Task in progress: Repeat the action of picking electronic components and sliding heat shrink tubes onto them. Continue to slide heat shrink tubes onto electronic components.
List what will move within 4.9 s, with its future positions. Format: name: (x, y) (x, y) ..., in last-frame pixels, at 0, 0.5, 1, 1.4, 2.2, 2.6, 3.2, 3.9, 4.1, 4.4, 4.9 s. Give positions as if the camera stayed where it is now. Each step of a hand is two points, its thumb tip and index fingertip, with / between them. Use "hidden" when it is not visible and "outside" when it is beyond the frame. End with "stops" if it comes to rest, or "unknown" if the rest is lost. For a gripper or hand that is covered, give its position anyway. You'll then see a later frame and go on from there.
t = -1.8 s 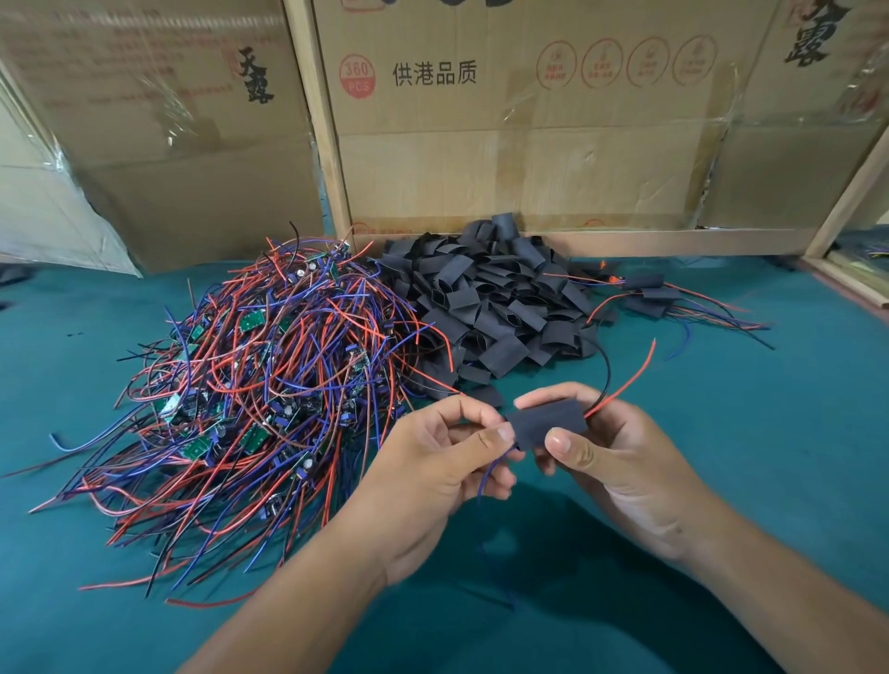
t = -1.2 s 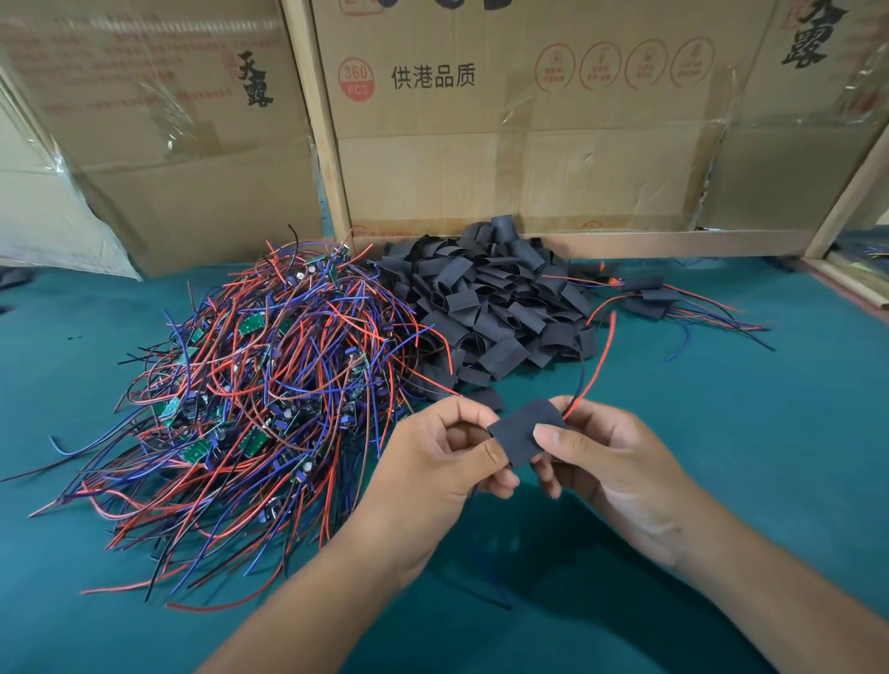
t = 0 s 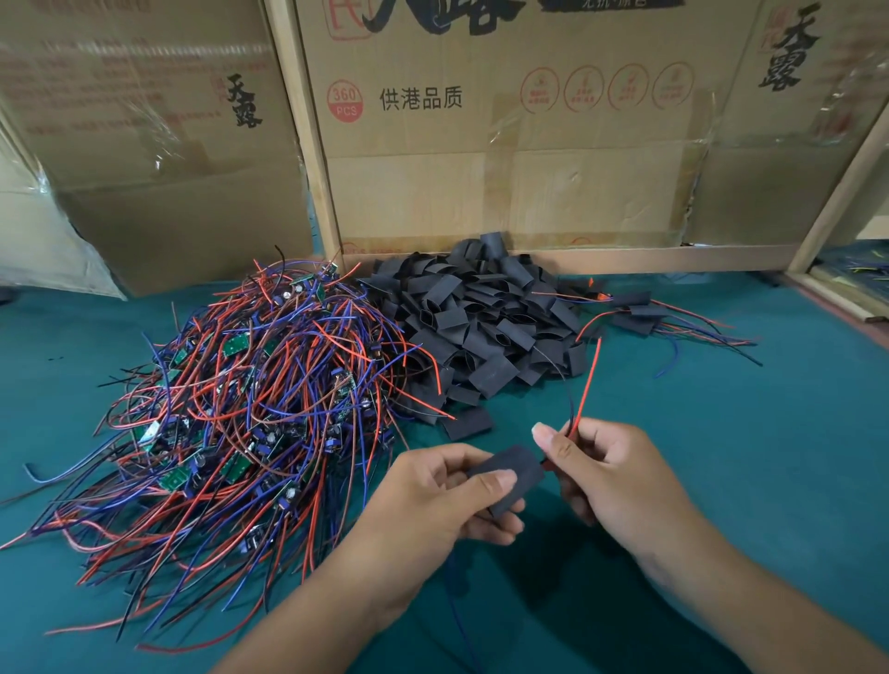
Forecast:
black-sleeved circuit board with wires: (507, 477) (505, 482) (496, 477) (512, 451) (611, 351) (649, 312) stops
small circuit board with wires: hidden hidden hidden hidden hidden hidden hidden (507, 296) (502, 395) (490, 448) (428, 405)
left hand: (509, 475)/(514, 478) (517, 481)/(521, 489) (515, 474)/(516, 484) (518, 493)/(504, 449) (484, 458)/(478, 462) (470, 454)/(459, 456) (483, 471)/(458, 478) (533, 518)/(523, 521) (511, 477)/(519, 452) (522, 460)/(530, 440) (442, 417)/(468, 390)
right hand: (537, 429)/(558, 472) (532, 433)/(554, 473) (519, 433)/(536, 475) (531, 431)/(535, 462) (555, 301)/(555, 315) (384, 315)/(384, 329) (335, 368)/(370, 376) (505, 291)/(510, 306) (513, 410)/(520, 403) (509, 462)/(511, 440) (531, 423)/(528, 432)

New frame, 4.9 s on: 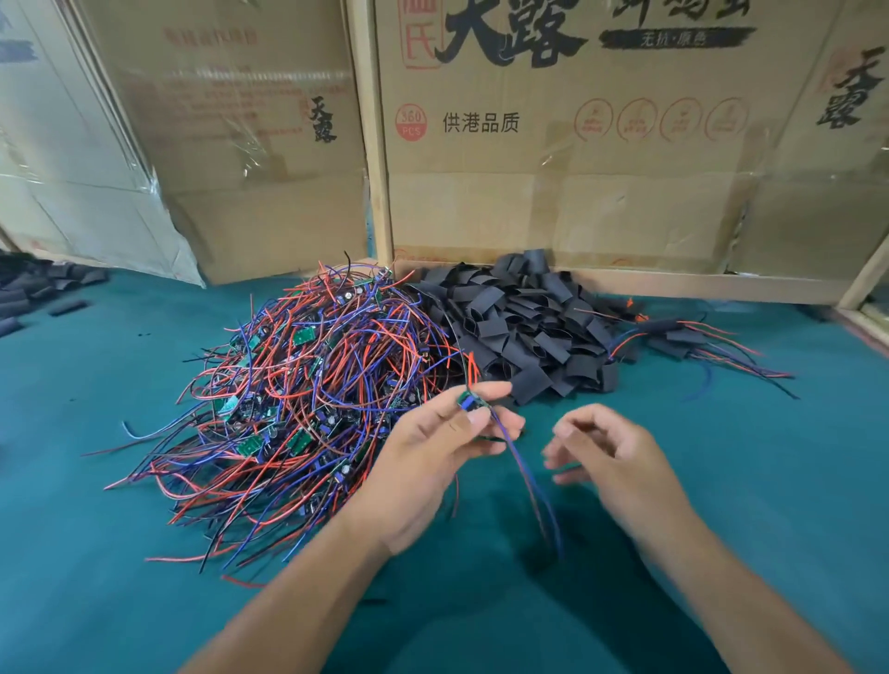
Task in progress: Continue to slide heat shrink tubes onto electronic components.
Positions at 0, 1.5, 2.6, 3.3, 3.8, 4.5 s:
small circuit board with wires: (472, 403) (451, 394) (430, 441) (432, 482) (438, 464) (448, 465)
black heat shrink tube: (529, 384) (522, 477) (568, 426) (567, 425) (569, 416) (568, 415)
left hand: (484, 415)/(508, 394) (441, 366)/(464, 382) (448, 449)/(427, 447) (464, 481)/(453, 481) (477, 440)/(471, 459) (490, 432)/(514, 442)
right hand: (561, 430)/(558, 438) (503, 472)/(484, 468) (555, 415)/(550, 399) (541, 423)/(542, 406) (550, 426)/(546, 414) (571, 406)/(547, 408)

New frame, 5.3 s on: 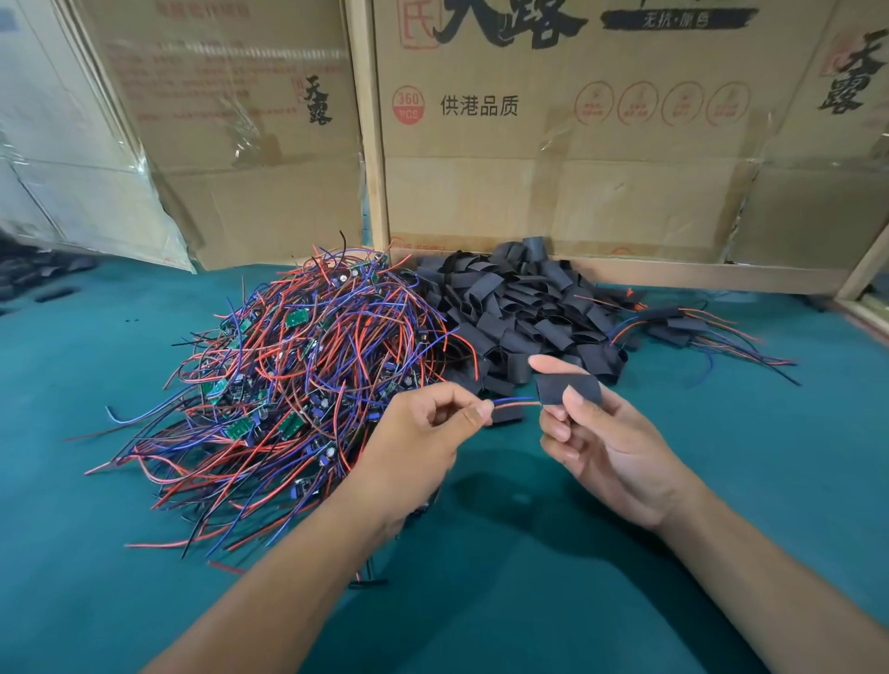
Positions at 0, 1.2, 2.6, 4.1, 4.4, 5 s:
small circuit board with wires: (433, 438) (438, 435) (481, 451) (505, 435) (511, 436) (519, 446)
black heat shrink tube: (568, 389) (565, 406) (535, 431) (548, 430) (552, 424) (562, 438)
left hand: (483, 404)/(483, 426) (492, 404)/(489, 427) (494, 468)/(476, 461) (501, 425)/(482, 444) (500, 425)/(488, 440) (512, 435)/(501, 448)
right hand: (559, 394)/(528, 367) (562, 412)/(516, 375) (517, 427)/(492, 424) (543, 437)/(495, 408) (536, 442)/(511, 435) (555, 448)/(528, 430)

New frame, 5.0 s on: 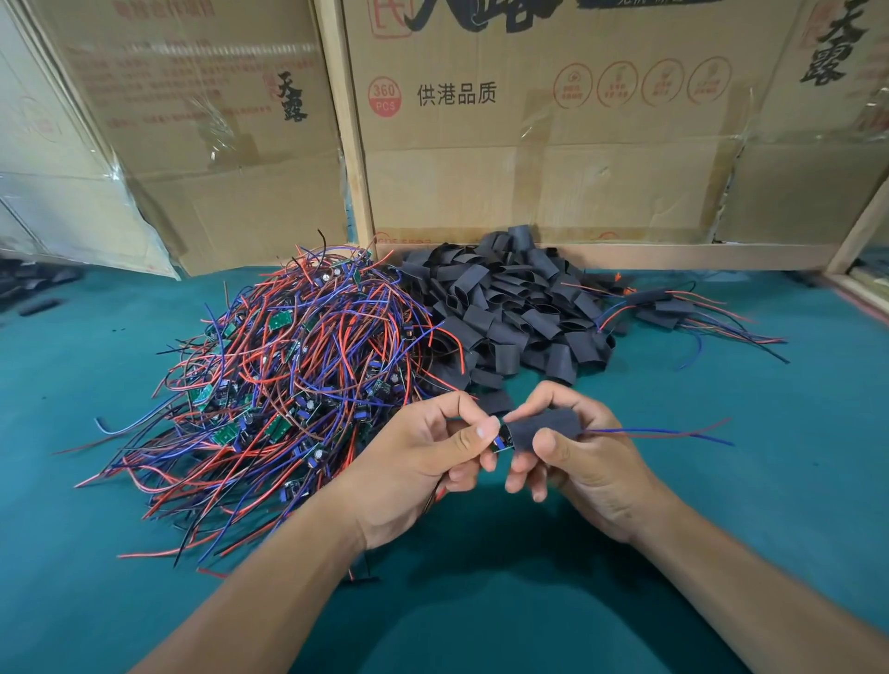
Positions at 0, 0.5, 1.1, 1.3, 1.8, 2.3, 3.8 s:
small circuit board with wires: (501, 439) (510, 432) (514, 431) (514, 431) (511, 420) (495, 434) (590, 354)
black heat shrink tube: (543, 429) (539, 425) (518, 430) (518, 430) (513, 420) (495, 434) (590, 354)
left hand: (494, 428)/(484, 442) (497, 439)/(498, 418) (497, 451)/(497, 419) (493, 460)/(500, 418) (481, 430)/(495, 409) (508, 441)/(502, 418) (466, 419)/(484, 412)
right hand: (533, 440)/(511, 422) (518, 429)/(502, 413) (508, 431)/(492, 416) (505, 434)/(493, 418) (533, 408)/(513, 400) (526, 414)/(511, 402) (590, 347)/(600, 357)

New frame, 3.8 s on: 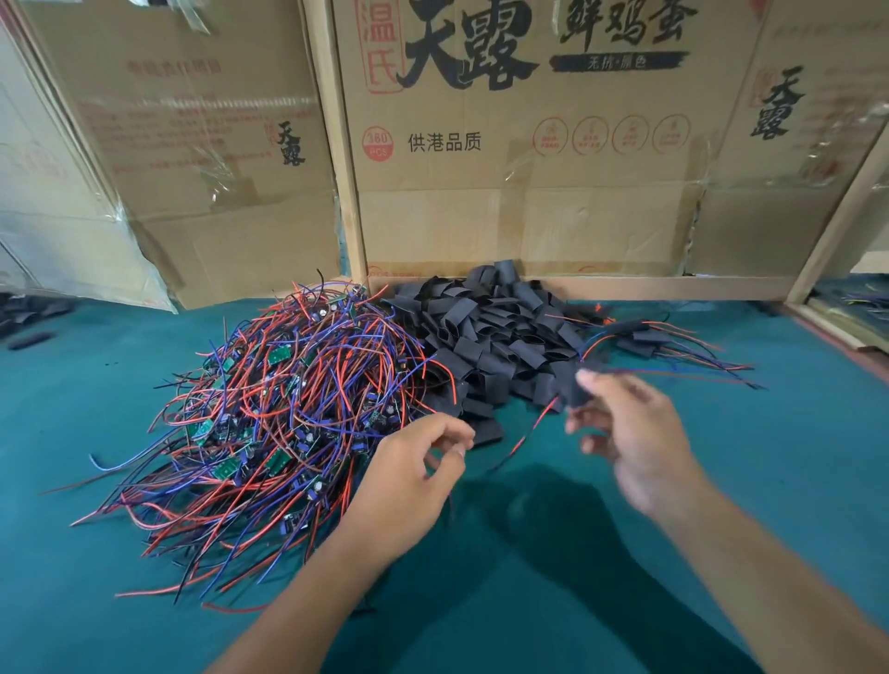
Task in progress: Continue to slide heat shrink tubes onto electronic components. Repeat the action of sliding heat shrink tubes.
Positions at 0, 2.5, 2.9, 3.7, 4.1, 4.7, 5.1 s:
small circuit board with wires: (574, 384) (651, 355) stops
black heat shrink tube: (574, 384) (651, 355) stops
small circuit board with wires: hidden (384, 260) (526, 411) (480, 429) (445, 416) (469, 420) (478, 421)
black heat shrink tube: (482, 432) (482, 432) (482, 432) (482, 432) (482, 432) (497, 442) (507, 449)
left hand: (459, 448)/(477, 441) (463, 452)/(468, 450) (468, 443)/(477, 415) (478, 432)/(483, 445) (438, 419)/(447, 435) (471, 413)/(456, 428) (482, 402)/(494, 397)
right hand: (573, 378)/(582, 388) (383, 266)/(392, 283) (529, 412)/(505, 429) (497, 459)/(501, 475) (550, 428)/(556, 438) (494, 473)/(486, 409) (484, 458)/(484, 412)

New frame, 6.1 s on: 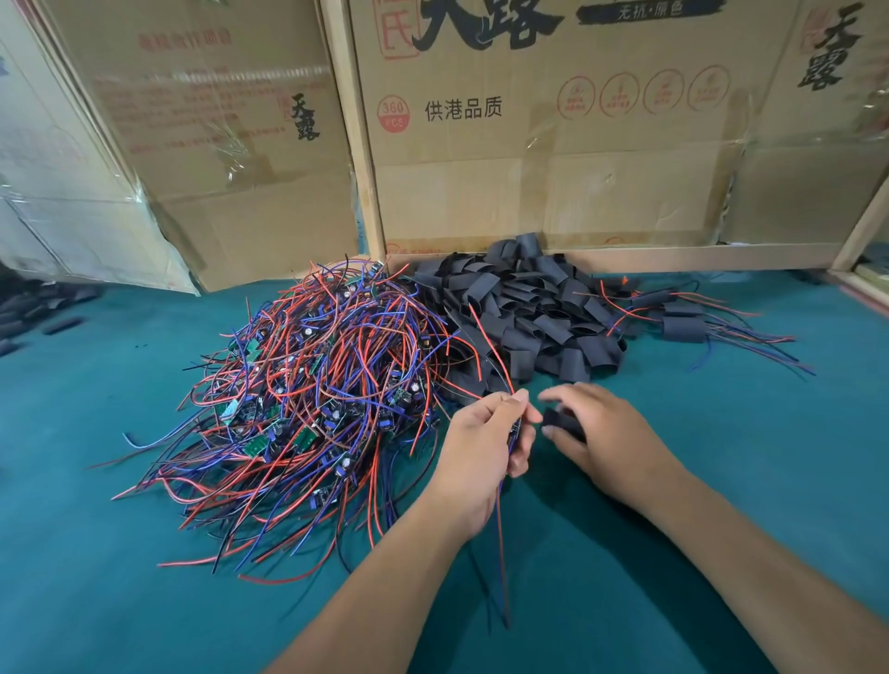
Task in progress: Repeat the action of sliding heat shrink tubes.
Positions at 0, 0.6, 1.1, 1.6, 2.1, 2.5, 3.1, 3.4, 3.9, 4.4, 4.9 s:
small circuit board with wires: (513, 432) (496, 440) (459, 436) (443, 439) (467, 437) (467, 436) (461, 454) (459, 455) stops
black heat shrink tube: (561, 424) (571, 393) (577, 362) (595, 351) (512, 412) (516, 417) (626, 334) (620, 337) (615, 341) stops
left hand: (522, 393)/(535, 422) (518, 392)/(539, 410) (506, 397)/(516, 415) (485, 415)/(499, 428) (485, 397)/(498, 413) (492, 398)/(504, 415) (505, 422)/(515, 440) (503, 422)/(510, 439) (498, 420)/(510, 438) stops
right hand: (545, 428)/(538, 403) (585, 380)/(554, 372) (592, 360)/(567, 334) (606, 349)/(582, 321) (525, 413)/(501, 374) (521, 411)/(503, 410) (637, 334)/(611, 327) (630, 336)/(607, 329) stops

